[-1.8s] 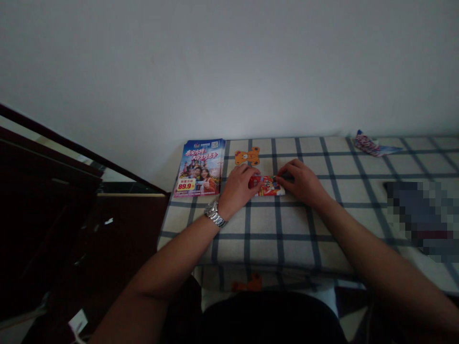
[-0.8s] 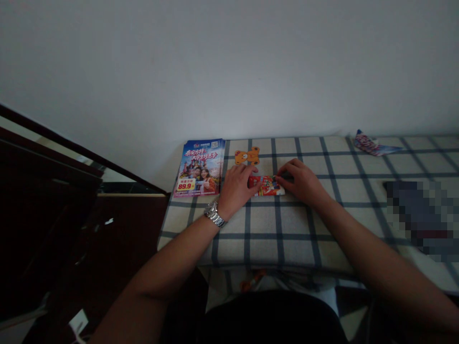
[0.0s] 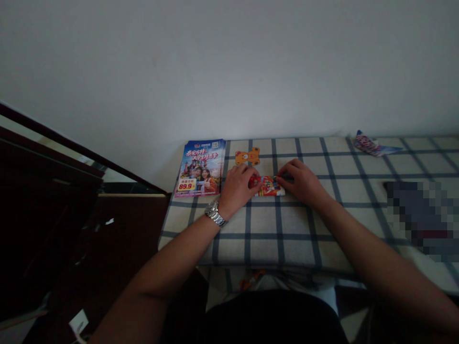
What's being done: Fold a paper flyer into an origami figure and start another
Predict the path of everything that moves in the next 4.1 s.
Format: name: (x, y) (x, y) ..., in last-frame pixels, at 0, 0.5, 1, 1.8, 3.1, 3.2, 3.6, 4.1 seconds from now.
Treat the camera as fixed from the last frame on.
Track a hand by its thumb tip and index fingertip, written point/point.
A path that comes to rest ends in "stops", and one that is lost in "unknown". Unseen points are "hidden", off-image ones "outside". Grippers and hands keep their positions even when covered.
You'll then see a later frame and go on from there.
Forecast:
left hand: (262, 183)/(258, 179) (262, 183)/(259, 179) (262, 185)/(266, 181) (265, 185)/(267, 183) (268, 191)/(268, 182) stops
right hand: (278, 178)/(279, 178) (278, 178)/(278, 178) (278, 180)/(276, 181) (275, 184)/(277, 183) (274, 192)/(275, 184) stops

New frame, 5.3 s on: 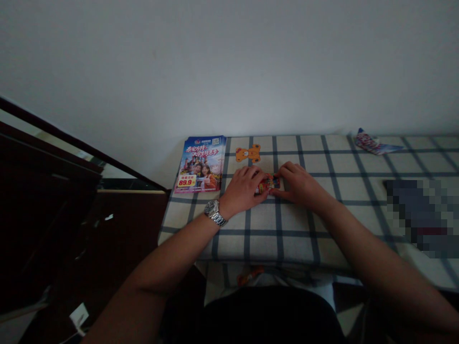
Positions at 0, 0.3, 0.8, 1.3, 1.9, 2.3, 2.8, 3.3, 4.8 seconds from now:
right hand: (272, 191)/(277, 181) (271, 191)/(276, 180) (272, 191)/(277, 180) (274, 190)/(277, 181) (274, 191)/(276, 181) (273, 191)/(277, 180) (274, 191)/(277, 181) (278, 191)/(276, 180) (282, 191)/(275, 179)

